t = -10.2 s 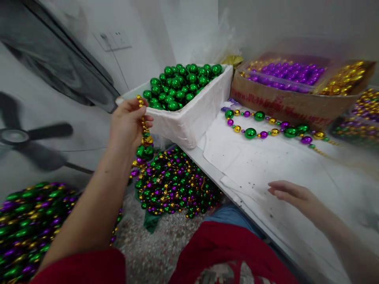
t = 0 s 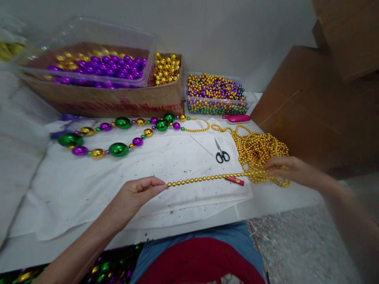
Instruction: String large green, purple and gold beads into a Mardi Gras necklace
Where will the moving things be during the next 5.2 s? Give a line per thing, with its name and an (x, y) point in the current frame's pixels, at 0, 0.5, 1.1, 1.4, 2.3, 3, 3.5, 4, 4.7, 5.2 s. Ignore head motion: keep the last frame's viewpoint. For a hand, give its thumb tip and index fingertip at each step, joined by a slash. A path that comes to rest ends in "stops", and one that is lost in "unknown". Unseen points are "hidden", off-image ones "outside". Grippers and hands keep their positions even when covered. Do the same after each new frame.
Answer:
strand of small gold beads: (207, 178) (205, 188) (205, 184) (210, 172) (207, 175) (189, 214) (204, 223) (198, 227) stops
left hand: (167, 188)/(167, 192) (171, 199)/(170, 205) (175, 191)/(175, 197) (178, 173)/(179, 177) (169, 176)/(167, 178) unknown
right hand: (267, 173)/(262, 171) (244, 173)/(243, 175) (238, 174)/(236, 174) (246, 171)/(245, 172) (266, 163)/(266, 166) (224, 198)/(218, 195) (263, 211)/(262, 216) (252, 215)/(241, 217) (241, 221)/(242, 219) (237, 220)/(234, 217)

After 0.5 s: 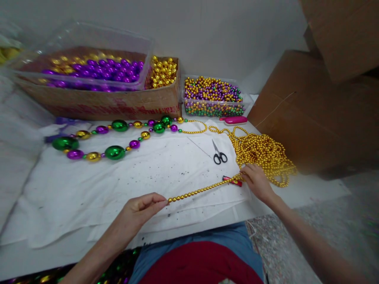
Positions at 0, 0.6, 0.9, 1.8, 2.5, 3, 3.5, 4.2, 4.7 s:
strand of small gold beads: (203, 190) (203, 186) (208, 173) (205, 176) (187, 216) (202, 225) (196, 229) stops
left hand: (168, 202)/(168, 208) (172, 193)/(172, 200) (176, 175)/(176, 179) (166, 178)/(164, 181) unknown
right hand: (242, 174)/(240, 176) (236, 175)/(234, 175) (244, 172)/(242, 173) (263, 163)/(263, 166) (222, 199)/(216, 196) (261, 211)/(260, 217) (250, 216)/(239, 218) (239, 222)/(241, 220) (235, 221)/(232, 219)

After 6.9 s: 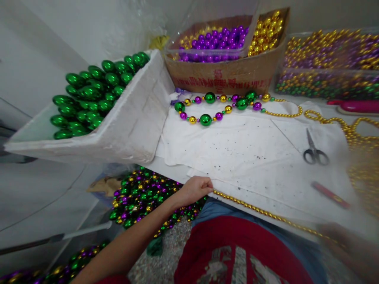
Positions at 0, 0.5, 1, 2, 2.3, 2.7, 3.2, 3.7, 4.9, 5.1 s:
strand of small gold beads: (261, 211) (254, 204) (269, 192) (255, 185) (229, 172) (227, 168) (234, 167) stops

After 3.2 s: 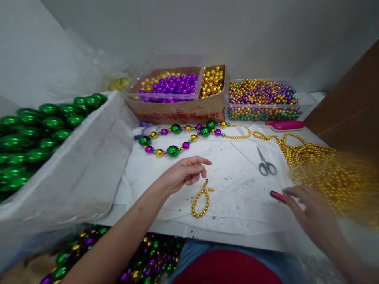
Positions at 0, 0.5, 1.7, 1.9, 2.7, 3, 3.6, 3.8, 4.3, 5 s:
black-handled scissors: (265, 164) (265, 164) (265, 164) (265, 164) (276, 225) (267, 218) (282, 160) (273, 163) stops
left hand: (205, 167)/(210, 165) (183, 147)/(185, 144) (243, 199)/(243, 205) (247, 200)/(247, 207) (239, 187)/(238, 192) (241, 189)/(239, 195) (230, 187)/(228, 192) (230, 188)/(228, 193) (230, 187)/(229, 192) (228, 181)/(225, 187)
right hand: (284, 197)/(283, 195) (228, 174)/(227, 175) unknown

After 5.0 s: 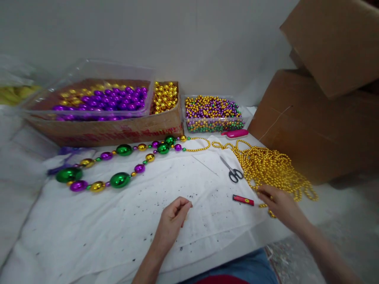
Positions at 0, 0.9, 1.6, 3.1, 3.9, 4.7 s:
strand of small gold beads: hidden hidden (153, 236) (150, 250) (154, 246) (149, 249)
black-handled scissors: (233, 172) (233, 164) (220, 164) stops
left hand: (192, 204)/(190, 212) (186, 207)/(185, 214) (192, 200)/(190, 206) (204, 210)/(201, 215) (203, 212)/(202, 216) (196, 207)/(201, 211)
right hand: (259, 194)/(256, 196) (225, 160)/(226, 157) (221, 163)/(223, 162) (205, 213)/(200, 212) (211, 206)/(211, 212) (212, 205)/(210, 209)

